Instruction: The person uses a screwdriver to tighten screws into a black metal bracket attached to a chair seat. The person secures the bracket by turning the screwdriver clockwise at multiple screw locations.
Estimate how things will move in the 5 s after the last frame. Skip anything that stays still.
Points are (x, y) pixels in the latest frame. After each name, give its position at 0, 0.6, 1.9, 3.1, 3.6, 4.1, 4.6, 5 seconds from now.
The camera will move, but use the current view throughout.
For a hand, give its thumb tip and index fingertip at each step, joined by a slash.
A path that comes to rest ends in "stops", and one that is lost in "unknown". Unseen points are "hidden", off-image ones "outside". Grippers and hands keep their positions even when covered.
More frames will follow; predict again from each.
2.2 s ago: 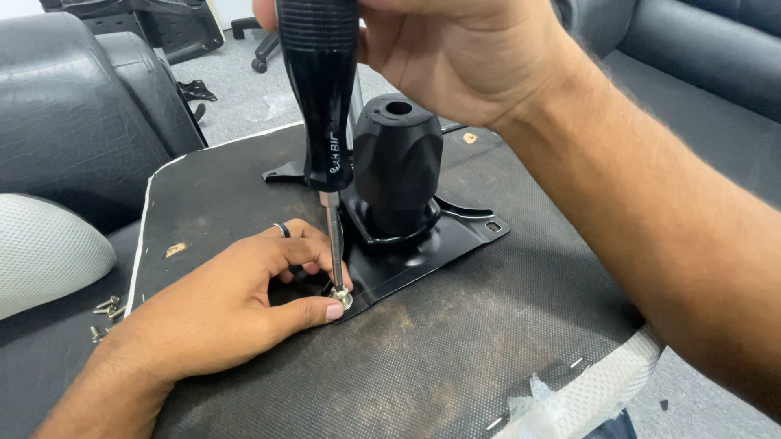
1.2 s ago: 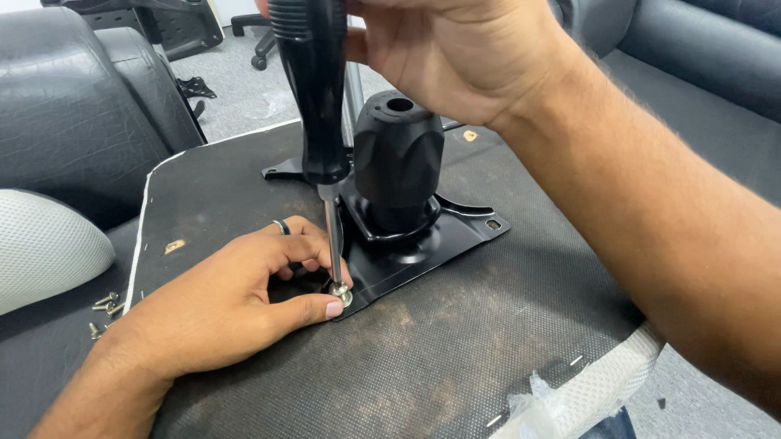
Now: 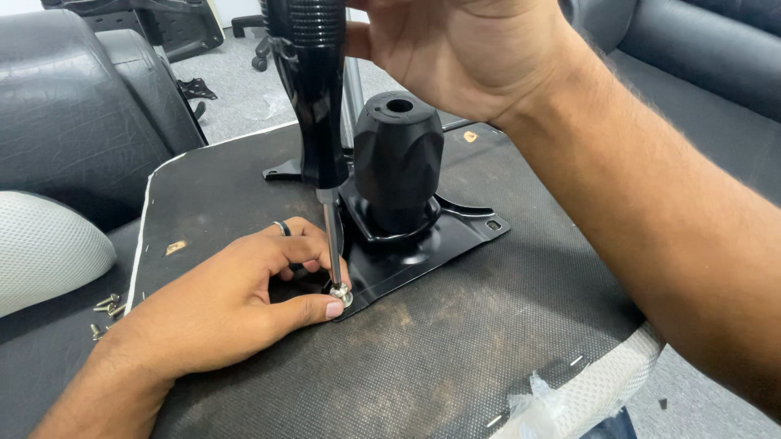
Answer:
right hand: outside/(402, 26) outside outside/(357, 1) outside/(345, 6) outside/(341, 7) outside/(353, 0) outside/(362, 5) (376, 3)/(369, 13)

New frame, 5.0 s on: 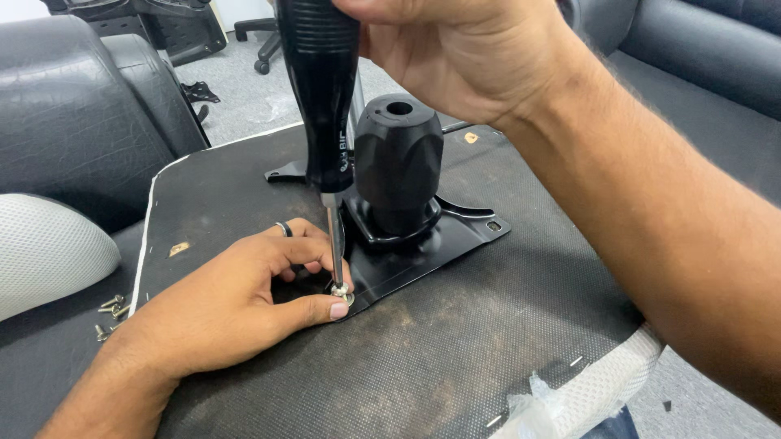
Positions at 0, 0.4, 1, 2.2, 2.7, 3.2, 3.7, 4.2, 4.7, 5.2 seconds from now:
black-handled screwdriver: (327, 129) (323, 128) (325, 127) (325, 122) (315, 121) (314, 123) (311, 122) (319, 122) stops
right hand: (376, 8)/(370, 18) (364, 6)/(364, 17) outside/(342, 7) (364, 21)/(320, 18) outside/(326, 0) (364, 2)/(348, 15) outside/(345, 18) outside/(342, 10) (350, 7)/(322, 16) (377, 1)/(336, 8)

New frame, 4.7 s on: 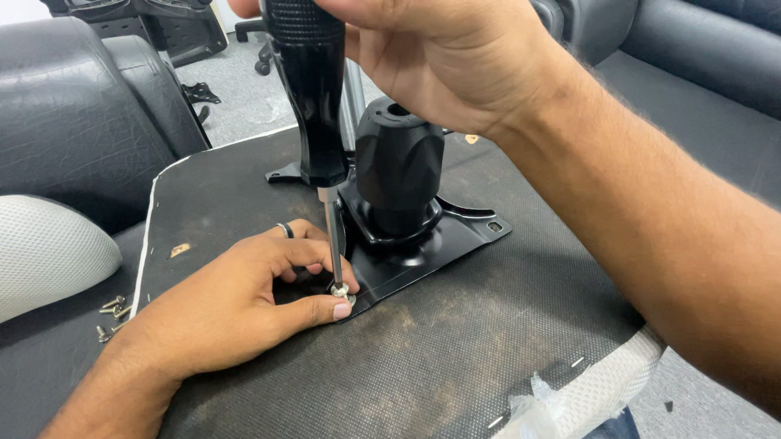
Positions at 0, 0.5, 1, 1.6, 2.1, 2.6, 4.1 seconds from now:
right hand: (344, 10)/(317, 20) (370, 4)/(329, 12) outside/(331, 2) (349, 14)/(316, 15) (343, 10)/outside outside/(339, 5) (368, 9)/(350, 26)

